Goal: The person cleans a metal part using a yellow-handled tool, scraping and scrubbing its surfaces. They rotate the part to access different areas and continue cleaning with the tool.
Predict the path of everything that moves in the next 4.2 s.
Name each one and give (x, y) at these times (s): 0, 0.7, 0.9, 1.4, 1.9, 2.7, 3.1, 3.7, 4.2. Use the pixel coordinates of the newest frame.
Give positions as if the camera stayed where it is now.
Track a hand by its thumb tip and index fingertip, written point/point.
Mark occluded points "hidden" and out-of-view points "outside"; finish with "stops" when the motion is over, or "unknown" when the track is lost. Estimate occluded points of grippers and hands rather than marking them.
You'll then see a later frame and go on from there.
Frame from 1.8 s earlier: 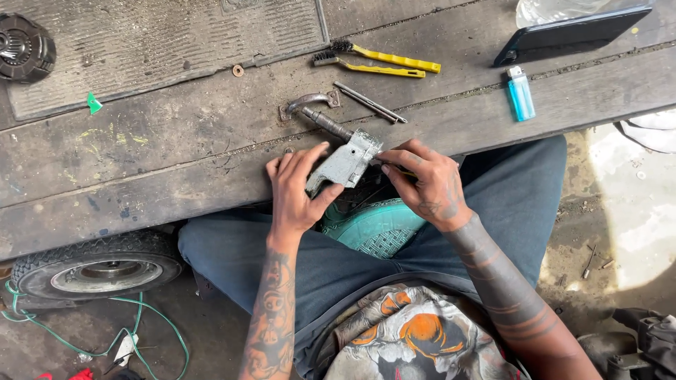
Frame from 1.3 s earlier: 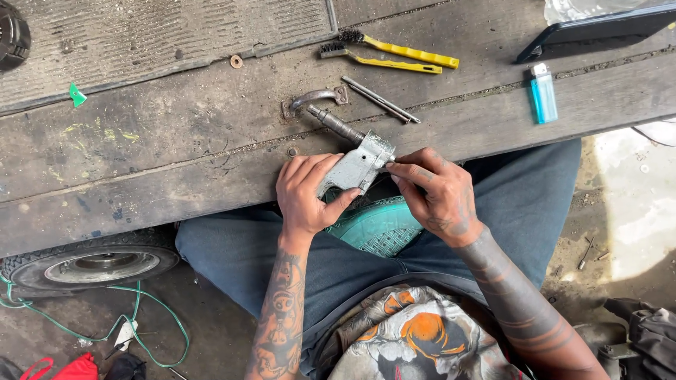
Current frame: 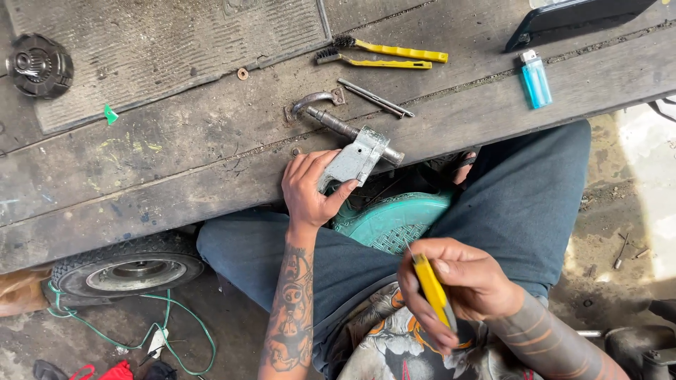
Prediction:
yellow utility knife: (433, 291) (445, 330) (436, 328) (427, 335) (395, 188) (388, 182) (386, 182) (384, 180) (389, 177)
right hand: (433, 267)/(416, 289) (442, 308)/(420, 328) (437, 312)/(414, 326) (431, 322)/(413, 334) (396, 197)/(395, 173) (393, 189)/(386, 171) (389, 190)/(384, 171) (387, 188)/(382, 172) (392, 186)/(387, 169)

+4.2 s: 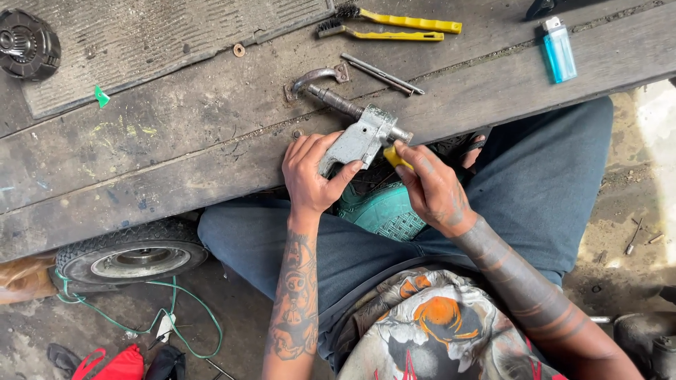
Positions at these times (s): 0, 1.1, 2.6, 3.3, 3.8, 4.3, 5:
silver metal arm with steel axle: (360, 138) (361, 141) (362, 141) (364, 138) (364, 139) (371, 138) (368, 150)
yellow utility knife: (395, 157) (390, 159) (386, 165) (393, 156) (416, 162) (405, 170) (401, 181)
left hand: (363, 162)/(346, 135) (366, 166)/(344, 135) (366, 165)/(344, 133) (365, 163)/(344, 135) (371, 167)/(346, 128) (377, 164)/(354, 127) (384, 186)/(340, 146)
right hand: (398, 167)/(393, 149) (402, 167)/(387, 150) (401, 174)/(391, 161) (402, 166)/(393, 153) (424, 171)/(416, 152) (408, 180)/(403, 154) (407, 192)/(399, 166)

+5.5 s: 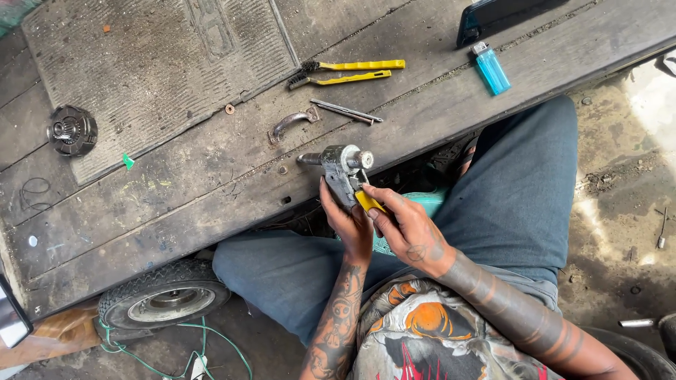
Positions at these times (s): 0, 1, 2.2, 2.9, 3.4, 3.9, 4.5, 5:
silver metal arm with steel axle: (341, 175) (342, 179) (339, 177) (346, 157) (336, 147) (328, 166) (339, 311) outside
yellow utility knife: (369, 202) (371, 203) (378, 193) (380, 165) (373, 158) (388, 161) (431, 318) outside
left hand: (357, 198)/(322, 178) (362, 202)/(324, 180) (356, 203)/(327, 186) (364, 188)/(336, 167) (365, 168)/(341, 161) (348, 194)/(334, 179) (333, 358)/(331, 334) outside
right hand: (371, 207)/(361, 190) (383, 208)/(369, 198) (377, 205)/(372, 192) (367, 173)/(375, 163) (364, 169)/(369, 147) (380, 174)/(376, 153) (438, 339)/(407, 296) outside

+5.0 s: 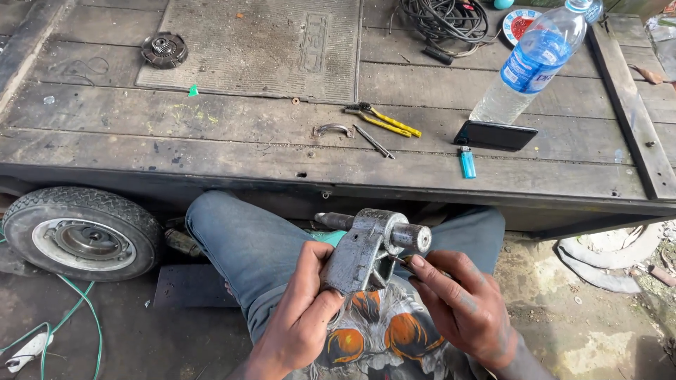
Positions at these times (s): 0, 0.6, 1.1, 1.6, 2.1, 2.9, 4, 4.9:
silver metal arm with steel axle: (364, 250) (369, 258) (367, 257) (368, 258) (369, 259) (356, 246) (368, 253) (377, 272)
yellow utility knife: (423, 270) (439, 280) (441, 283) (437, 284) (429, 284) (449, 279) (436, 303) (458, 299)
left hand: (335, 290)/(339, 273) (336, 296)/(340, 277) (340, 294)/(341, 278) (339, 298)/(340, 280) (342, 297)/(345, 281) (327, 290)/(330, 273) (367, 301)/(349, 275) (356, 318)/(364, 277)
right hand: (420, 280)/(417, 259) (430, 289)/(417, 269) (431, 291)/(420, 271) (428, 294)/(423, 271) (430, 298)/(425, 273) (443, 294)/(449, 261) (431, 320)/(423, 282) (451, 313)/(446, 280)

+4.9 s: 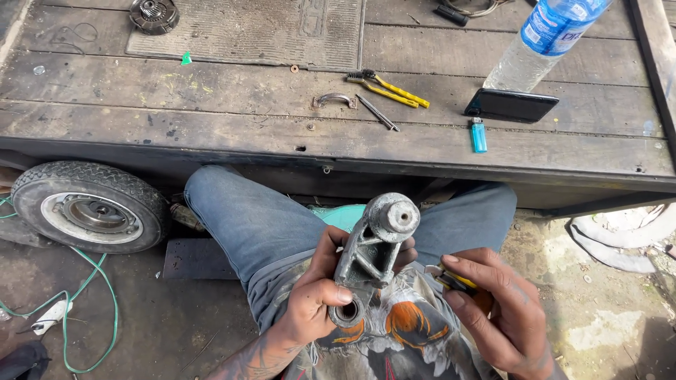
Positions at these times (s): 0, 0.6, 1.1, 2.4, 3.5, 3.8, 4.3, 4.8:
silver metal arm with steel axle: (372, 251) (375, 251) (377, 248) (384, 245) (385, 244) stops
yellow utility knife: (458, 281) (430, 280) (426, 274) (426, 269) (430, 275) (436, 270) (431, 259) (429, 261)
left hand: (348, 299)/(358, 256) (350, 303)/(362, 263) (353, 299)/(366, 258) (359, 288)/(375, 250) (363, 291)/(375, 255) (359, 289)/(372, 256) (360, 281)/(373, 250) (364, 277)/(370, 251)
right hand: (450, 295)/(446, 260) (425, 292)/(405, 279) (439, 288)/(408, 275) (430, 285)/(404, 269) (427, 287)/(408, 276) (436, 277)/(413, 266) (426, 272)/(405, 261) (424, 275)/(404, 263)

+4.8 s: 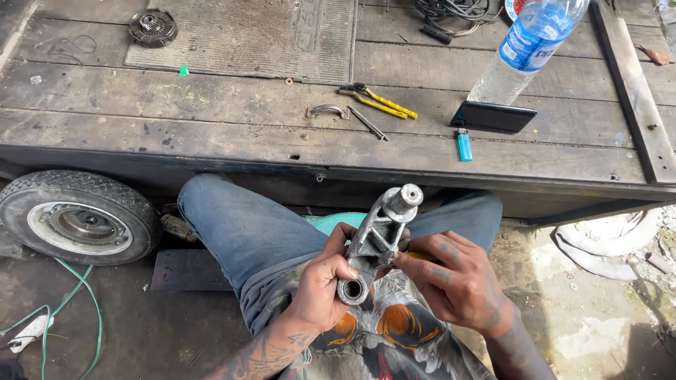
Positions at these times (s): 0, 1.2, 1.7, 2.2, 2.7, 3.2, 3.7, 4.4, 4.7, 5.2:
silver metal arm with steel axle: (377, 239) (372, 234) (370, 232) (371, 225) (347, 138) (338, 141) (327, 116) (316, 108) (320, 111) (311, 78)
yellow utility knife: (418, 256) (414, 250) (414, 252) (405, 248) (422, 180) (370, 102) (356, 99) (353, 135) (357, 125) (369, 126)
left hand: (356, 275)/(362, 249) (351, 274)/(363, 243) (351, 273)/(361, 238) (352, 263)/(358, 231) (340, 156)/(341, 137) (326, 153)/(329, 132) (332, 130)/(328, 93) (311, 108)/(330, 105) (324, 115)/(327, 96) (307, 79)/(321, 61)
right hand: (413, 270)/(394, 259) (410, 263)/(393, 252) (409, 261)/(390, 245) (409, 258)/(406, 242) (420, 183)/(416, 175) (351, 102)/(356, 78) (338, 96)/(343, 81) (348, 135)/(345, 129) (353, 125)/(351, 119) (367, 127)/(367, 119)

